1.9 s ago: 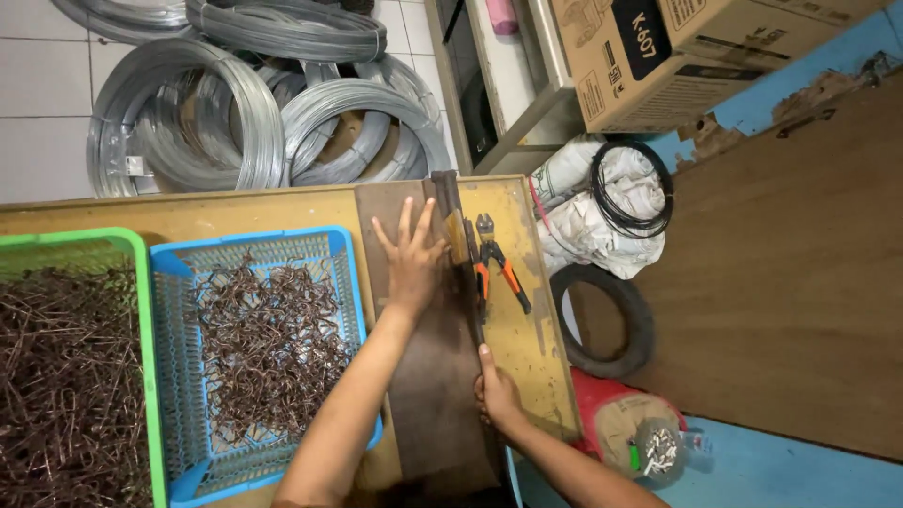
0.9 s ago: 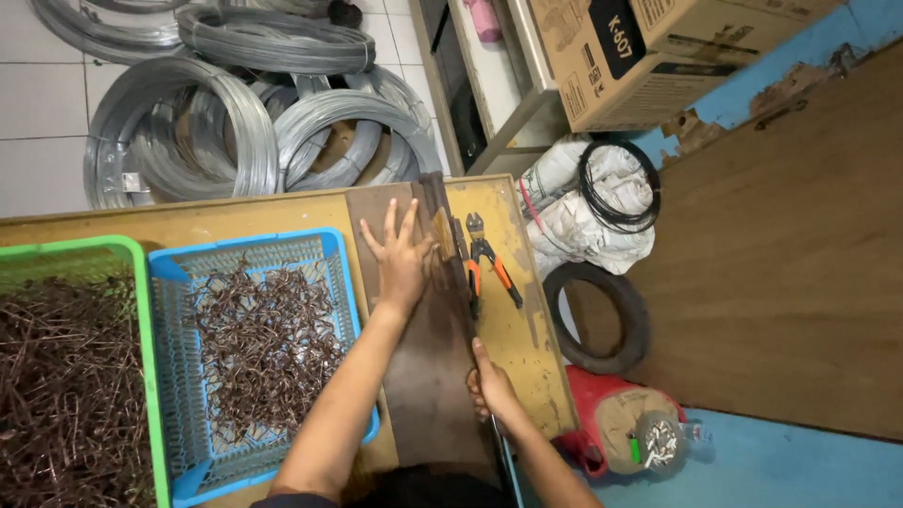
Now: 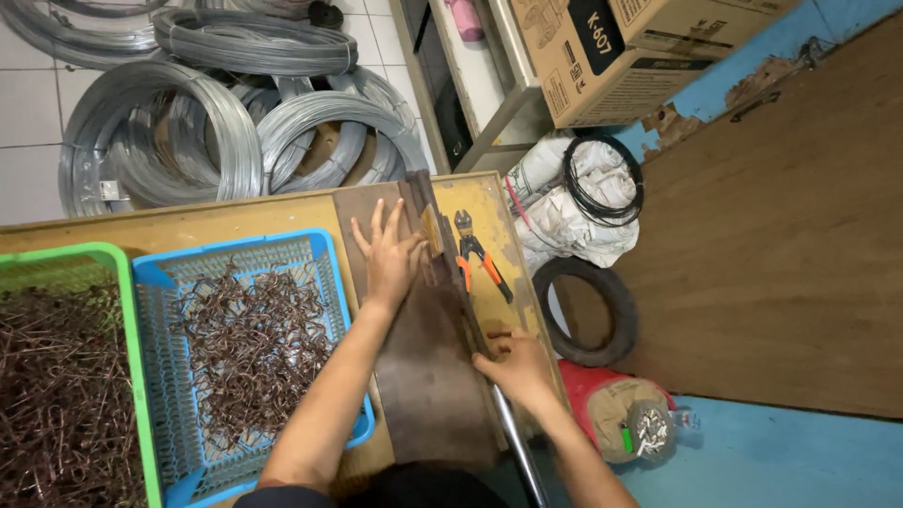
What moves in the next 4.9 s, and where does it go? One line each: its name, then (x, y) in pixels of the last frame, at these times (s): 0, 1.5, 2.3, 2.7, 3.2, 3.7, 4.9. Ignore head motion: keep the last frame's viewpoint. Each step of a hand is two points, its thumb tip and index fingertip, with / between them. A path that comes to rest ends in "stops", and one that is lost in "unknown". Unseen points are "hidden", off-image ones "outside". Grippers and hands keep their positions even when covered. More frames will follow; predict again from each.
metal press lever with chrome handle: (478, 343) (490, 340) (483, 348) (465, 349) (457, 358) (413, 357) (413, 357)
short copper wire piece: hidden (433, 256) (418, 287) (410, 295) (384, 320) (332, 363) hidden
left hand: (425, 243)/(423, 241) (428, 264)/(429, 260) (411, 292)/(413, 285) (403, 301)/(403, 295) (381, 328)/(381, 322) (320, 386)/(320, 379) (105, 479)/(106, 471)
right hand: (472, 353)/(494, 363) (479, 351)/(499, 363) (473, 356)/(492, 366) (459, 362)/(474, 362) (454, 356)/(466, 345) (342, 349)/(345, 328) (96, 395)/(99, 384)

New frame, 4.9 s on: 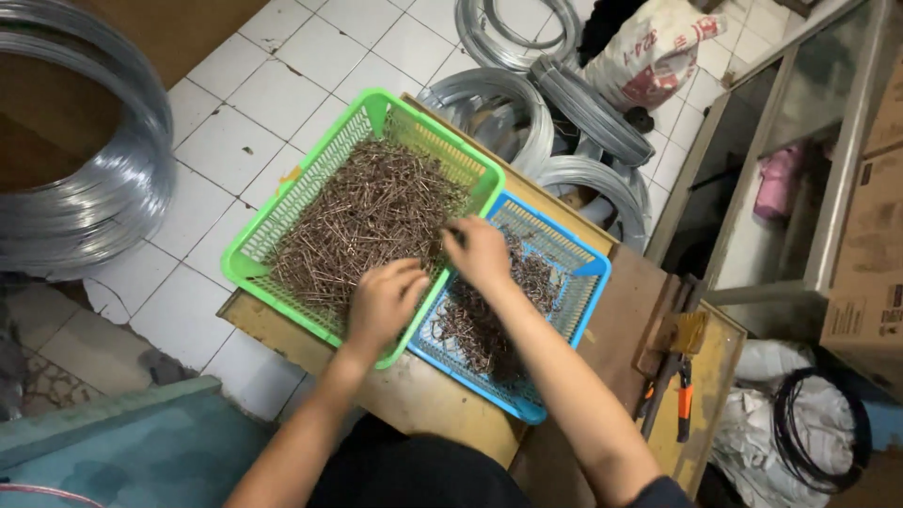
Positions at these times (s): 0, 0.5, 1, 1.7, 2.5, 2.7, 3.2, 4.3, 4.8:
metal press lever with chrome handle: (660, 392) (660, 392) (660, 392) (660, 392) (660, 392) (660, 392) (646, 426) (669, 437) (682, 441)
short copper wire piece: hidden hidden hidden (473, 227) (516, 251) (566, 277) (648, 321) stops
left hand: (426, 283)/(424, 279) (387, 288)/(383, 266) (390, 285)/(385, 269) (419, 273)/(404, 247) (498, 256)/(502, 249) (551, 277)/(554, 272) (632, 315)/(634, 313) (636, 314)/(641, 300) (633, 315)/(633, 314)
right hand: (444, 234)/(447, 230) (412, 244)/(419, 240) (425, 238)/(427, 232) (469, 231)/(475, 232) (537, 248)/(536, 250) (588, 278)/(586, 280) (647, 396)/(646, 400) (638, 440)/(645, 457) (651, 440)/(657, 458)

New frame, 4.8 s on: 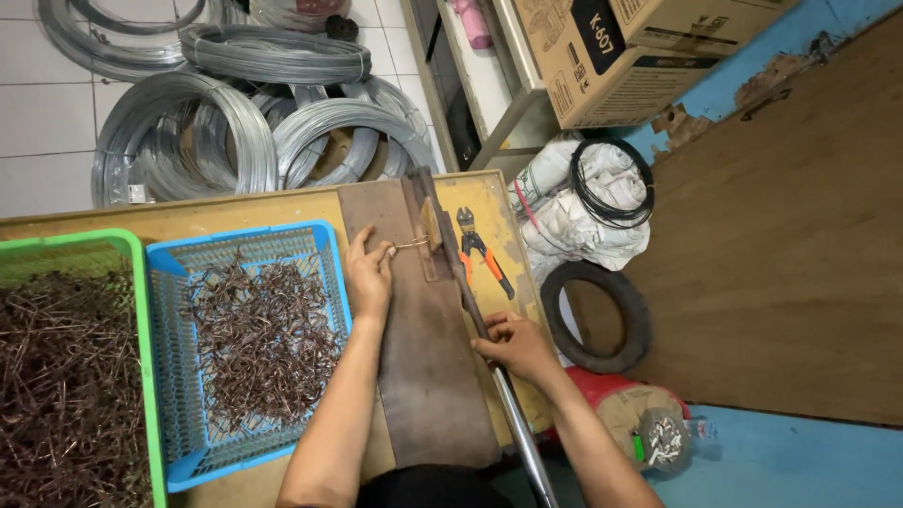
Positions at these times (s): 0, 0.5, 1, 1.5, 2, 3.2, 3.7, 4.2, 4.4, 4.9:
metal press lever with chrome handle: (481, 332) (480, 330) (478, 328) (479, 327) (474, 324) (463, 313) (464, 305) (458, 297) stops
short copper wire piece: (409, 246) (410, 245) (413, 252) (420, 239) (429, 231) hidden hidden hidden hidden hidden
left hand: (395, 250)/(395, 248) (397, 253)/(397, 251) (398, 261)/(398, 259) (413, 241)/(414, 239) (426, 233)/(425, 228) (426, 229)/(425, 225) (425, 229)/(423, 223) (421, 225)/(424, 219) (416, 233)/(423, 220) (413, 235)/(421, 224)
right hand: (471, 343)/(489, 350) (473, 339)/(491, 347) (472, 341)/(486, 348) (472, 338)/(492, 346) (465, 348)/(483, 351) (471, 299)/(464, 354) (469, 298)/(469, 351) (471, 301)/(466, 345) (472, 302)/(469, 348) (469, 307)/(465, 354)

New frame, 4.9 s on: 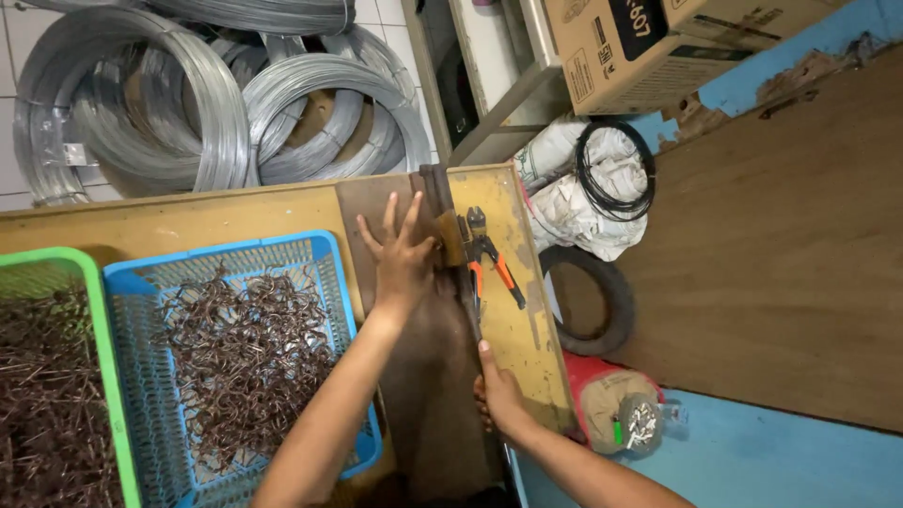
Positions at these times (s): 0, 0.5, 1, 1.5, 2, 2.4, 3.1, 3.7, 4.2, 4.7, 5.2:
metal press lever with chrome handle: (480, 341) (477, 342) (478, 345) (480, 345) (481, 345) (485, 344) (486, 355) (488, 370) (528, 394) (526, 396) (515, 389)
left hand: (427, 257)/(438, 245) (435, 254)/(438, 244) (434, 258)/(438, 247) (426, 257)/(440, 247) (434, 257)/(444, 246) (436, 258)/(442, 248) (443, 259)/(440, 254) (444, 262)/(441, 255) (441, 266)/(441, 262) (443, 275)/(443, 271) (445, 286)/(446, 279)
right hand: (491, 344)/(485, 395) (487, 348)/(481, 391) (488, 346)/(483, 394) (488, 345)/(481, 393) (490, 344)/(485, 394) (493, 345)/(485, 393) (491, 349)/(488, 402) (482, 390)/(501, 396) (508, 391)/(537, 404) (508, 391)/(535, 403) (502, 391)/(519, 393)

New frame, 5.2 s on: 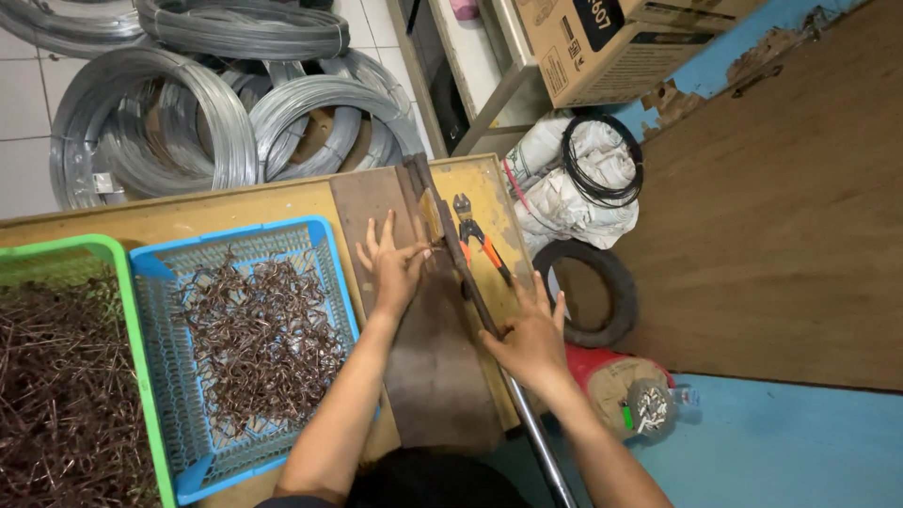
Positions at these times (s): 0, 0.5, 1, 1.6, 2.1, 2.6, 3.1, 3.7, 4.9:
metal press lever with chrome handle: (490, 325) (487, 330) (466, 332) (452, 327) stops
short copper wire piece: (433, 247) (424, 282) (403, 307) (320, 368) hidden hidden hidden hidden hidden
left hand: (432, 255)/(431, 248) (417, 289)/(418, 282) (395, 316)/(394, 308) (312, 385)/(313, 378) (272, 360)/(270, 353) (255, 398)/(258, 382) (107, 507)/(106, 504) outside outside/(79, 498)
right hand: (483, 335)/(500, 338) (479, 341)/(497, 344) (464, 353)/(478, 351) (332, 355)/(328, 339) (280, 324)/(276, 317) (264, 325)/(262, 319) (114, 422)/(102, 411) (145, 442)/(135, 426) (109, 417)/(110, 407)

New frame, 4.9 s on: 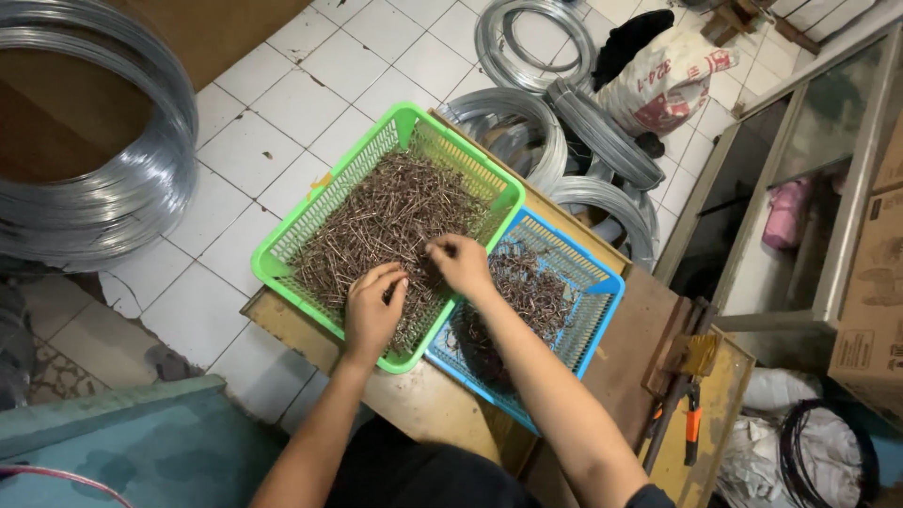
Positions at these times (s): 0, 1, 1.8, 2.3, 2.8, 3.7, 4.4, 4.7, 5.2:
metal press lever with chrome handle: (665, 419) (665, 419) (665, 419) (682, 464) (723, 479) (754, 483) (742, 474) (743, 473) (715, 461)
short copper wire piece: hidden (560, 319) (670, 355) (654, 349) (652, 343) (676, 361) (685, 356) stops
left hand: (405, 283)/(406, 277) (556, 321)/(561, 316) (656, 352)/(657, 348) (647, 339)/(647, 337) (644, 337)/(644, 336) (668, 356)/(670, 353) (683, 355)/(684, 351) stops
right hand: (431, 252)/(432, 248) (564, 320)/(557, 324) (657, 429)/(649, 432) (639, 467)/(625, 470) (693, 471)/(664, 472) (708, 467)/(681, 473) (689, 463)/(670, 480) (686, 457)/(669, 478) (676, 465)/(650, 479)

